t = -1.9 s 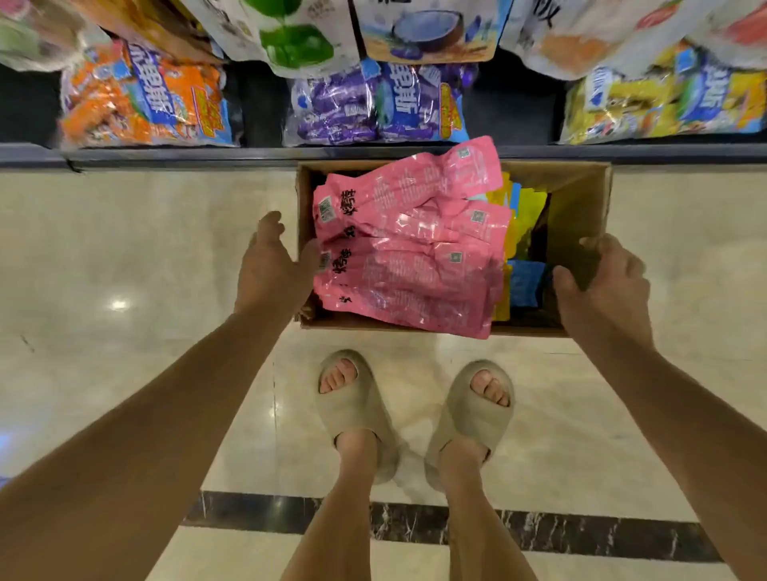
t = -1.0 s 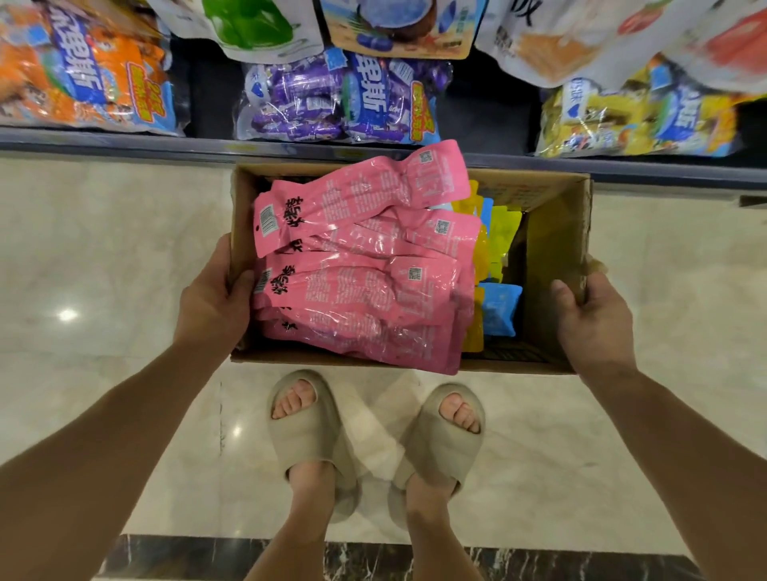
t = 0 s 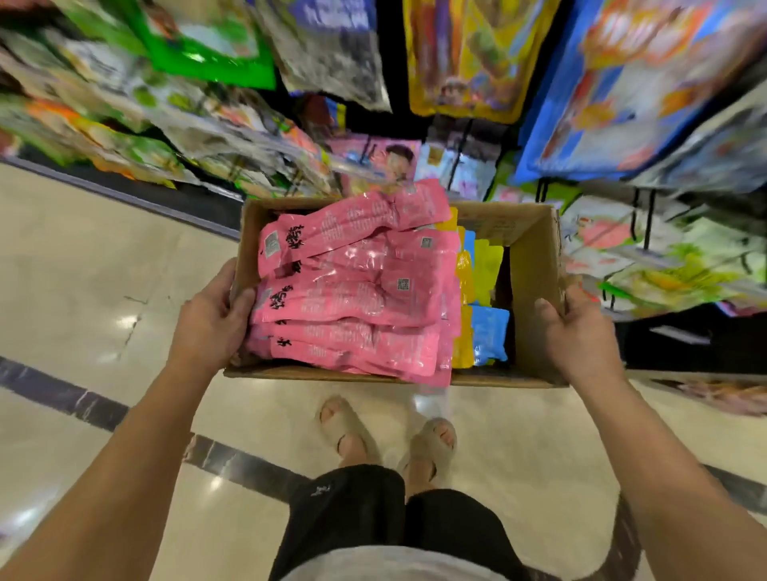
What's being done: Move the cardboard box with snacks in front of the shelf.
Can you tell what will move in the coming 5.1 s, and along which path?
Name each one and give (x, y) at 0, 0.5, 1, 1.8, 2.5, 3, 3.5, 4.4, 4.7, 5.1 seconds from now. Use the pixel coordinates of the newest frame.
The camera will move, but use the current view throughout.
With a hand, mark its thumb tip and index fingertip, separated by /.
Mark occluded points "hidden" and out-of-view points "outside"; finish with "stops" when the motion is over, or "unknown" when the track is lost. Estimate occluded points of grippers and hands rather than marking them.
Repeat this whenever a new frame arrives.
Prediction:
cardboard box of snacks: (398, 291) (172, 257) outside outside outside outside outside outside outside outside
left hand: (252, 289)/(259, 263) outside outside outside outside outside outside outside outside outside
right hand: (543, 301)/(546, 295) (392, 205)/(393, 185) (21, 111)/(44, 78) outside outside outside outside outside outside outside

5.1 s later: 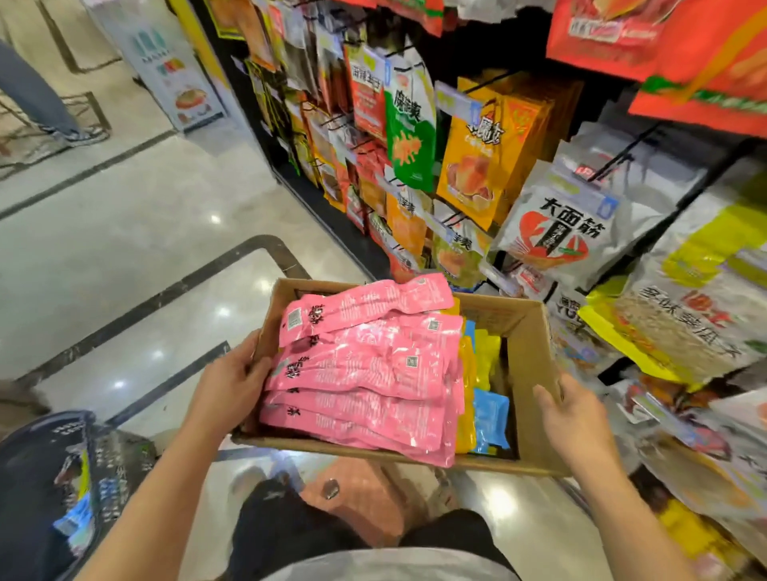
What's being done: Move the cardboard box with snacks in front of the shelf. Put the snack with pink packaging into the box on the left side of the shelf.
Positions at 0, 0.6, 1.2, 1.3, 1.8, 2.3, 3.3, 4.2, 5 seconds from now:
cardboard box of snacks: (401, 374) (367, 292) (360, 311) (363, 314) (369, 325) (377, 336) stops
pink snack packet: hidden hidden hidden hidden hidden hidden (356, 330) (355, 322) (380, 329)
pink snack packet: (364, 305) (364, 305) (364, 305) (364, 305) (364, 305) (364, 305) (364, 305) (369, 318) (401, 343)
left hand: (267, 358)/(276, 329) (294, 244)/(304, 227) (314, 271)/(320, 262) (321, 277)/(328, 267) (331, 298)/(340, 290) (341, 309)/(349, 302) (365, 322)/(343, 328) (357, 311)/(356, 315) (384, 324)/(391, 327)
right hand: (539, 386)/(542, 384) (446, 337)/(458, 327) (407, 341)/(418, 344) (405, 344)/(415, 350) (406, 359)/(417, 359) (412, 371)/(420, 370) (376, 314)/(387, 305) (374, 316)/(381, 315) (410, 338)/(412, 334)

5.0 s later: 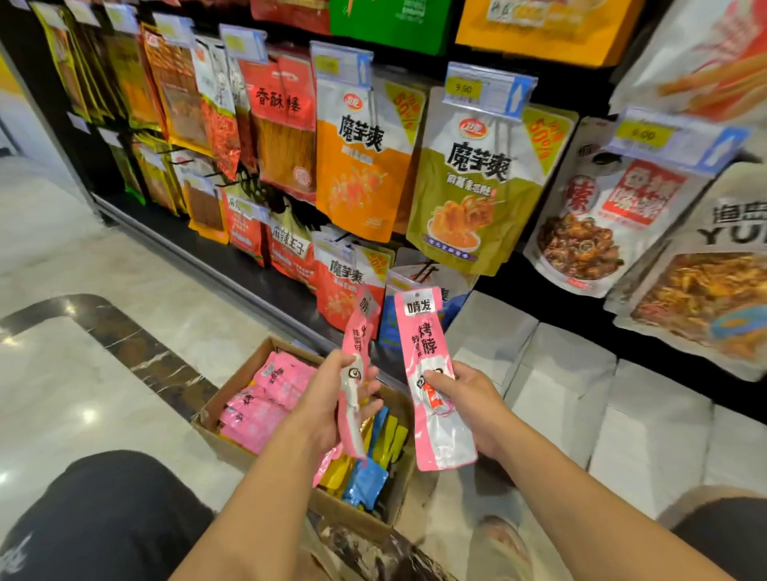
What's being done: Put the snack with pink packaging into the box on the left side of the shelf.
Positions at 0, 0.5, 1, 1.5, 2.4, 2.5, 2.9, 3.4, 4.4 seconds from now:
pink snack packet: (355, 374) (435, 391) (491, 362) (487, 375) stops
pink snack packet: (431, 377) (516, 402) (566, 414) (557, 395) (528, 379) (517, 373) (480, 358) (450, 365) (453, 363)
left hand: (361, 360)/(375, 365) (442, 394)/(442, 386) (493, 367)/(490, 368) (486, 376)/(484, 374) (455, 336)/(449, 336) (439, 337)/(432, 337) (434, 353)/(436, 357) (434, 353)/(438, 356) (402, 361)/(390, 351)
right hand: (424, 377)/(422, 371) (512, 394)/(509, 387) (565, 406)/(560, 401) (555, 389)/(548, 384) (527, 374)/(523, 369) (515, 370)/(512, 364) (475, 355)/(473, 351) (452, 359)/(457, 364) (433, 356)/(438, 360)

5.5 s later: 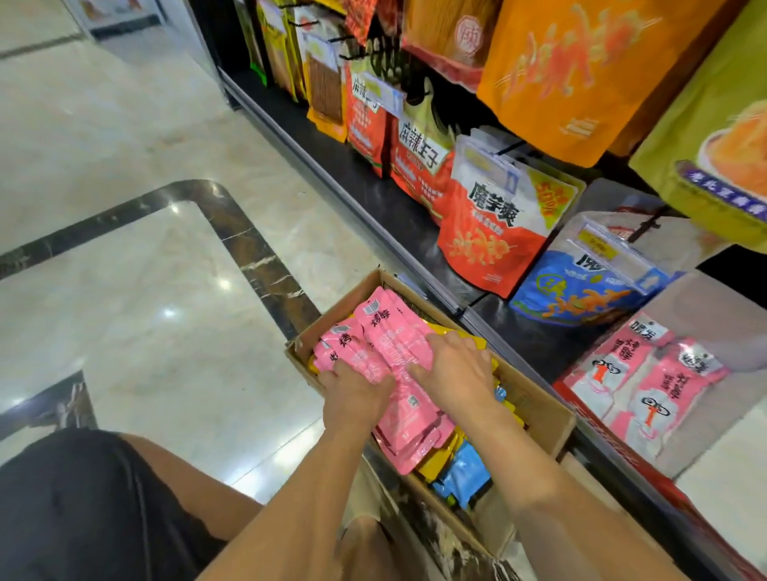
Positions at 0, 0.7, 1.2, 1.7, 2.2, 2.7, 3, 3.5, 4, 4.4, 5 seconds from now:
pink snack packet: (372, 381) (372, 387) (408, 368) (501, 374) (594, 404) (656, 390) (676, 384) (652, 402) (657, 400) (666, 399) (666, 399)
pink snack packet: (407, 341) (414, 341) (476, 355) (612, 409) (724, 457) outside outside outside outside (756, 429) (670, 369)
left hand: (394, 375)/(344, 364) (386, 388)/(380, 377) (428, 375)/(416, 354) (533, 380)/(533, 378) (612, 426)/(623, 410) (676, 409)/(674, 400) (687, 391)/(680, 387) (672, 406)/(653, 390) (676, 381)/(649, 367) (619, 337)/(609, 354) (613, 339)/(614, 351)
right hand: (408, 362)/(428, 336) (442, 367)/(435, 345) (496, 387)/(483, 379) (590, 408)/(590, 402) (718, 463)/(705, 445) outside outside outside outside (762, 436)/(759, 422) (683, 367)/(686, 372)

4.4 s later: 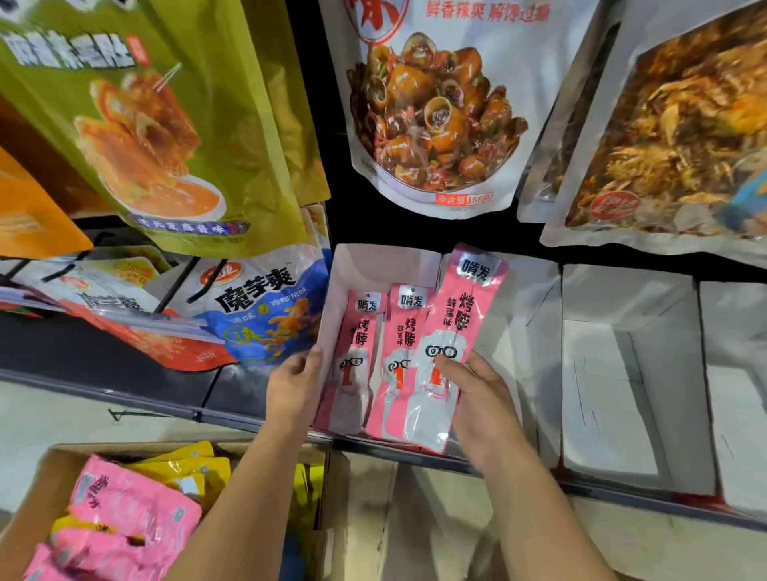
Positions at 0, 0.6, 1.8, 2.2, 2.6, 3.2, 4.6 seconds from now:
pink snack packet: (448, 347) (382, 337) (351, 348) stops
pink snack packet: hidden hidden outside outside outside outside (109, 562)
pink snack packet: (135, 501) (135, 501) (135, 501) (135, 501) (135, 501) (135, 501) (275, 471)
left hand: (318, 346)/(324, 364) (317, 349)/(323, 361) (314, 369)/(302, 370) (151, 480)/(131, 480) outside outside (129, 533)/(123, 505)
right hand: (435, 365)/(434, 350) (369, 341)/(374, 343) (335, 376)/(358, 349) (231, 429)/(255, 383) (115, 530)/(147, 470) (111, 548)/(136, 487) (244, 506)/(229, 490)

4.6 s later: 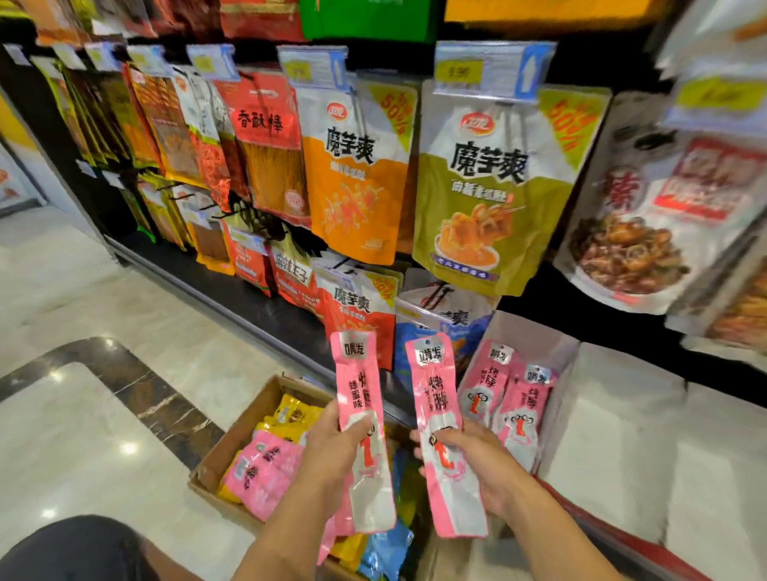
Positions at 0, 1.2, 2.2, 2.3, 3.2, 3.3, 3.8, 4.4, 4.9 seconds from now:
pink snack packet: (363, 431) (509, 394) (527, 417) stops
pink snack packet: (443, 434) (597, 434) (606, 429) (605, 430) (517, 396) (502, 395) (476, 403) (486, 393) (486, 393)
left hand: (370, 423)/(370, 406) (523, 392)/(514, 385) (532, 412)/(520, 404) (531, 419)/(517, 415) (464, 374)/(464, 376) (464, 375)/(467, 377) (463, 378)/(468, 379) (412, 392)/(400, 387) (284, 464)/(248, 478)
right hand: (433, 439)/(421, 428) (595, 432)/(590, 419) (604, 424)/(599, 414) (604, 425)/(599, 414) (516, 388)/(516, 379) (499, 388)/(501, 379) (479, 397)/(479, 392) (447, 384)/(458, 367) (319, 449)/(329, 426)

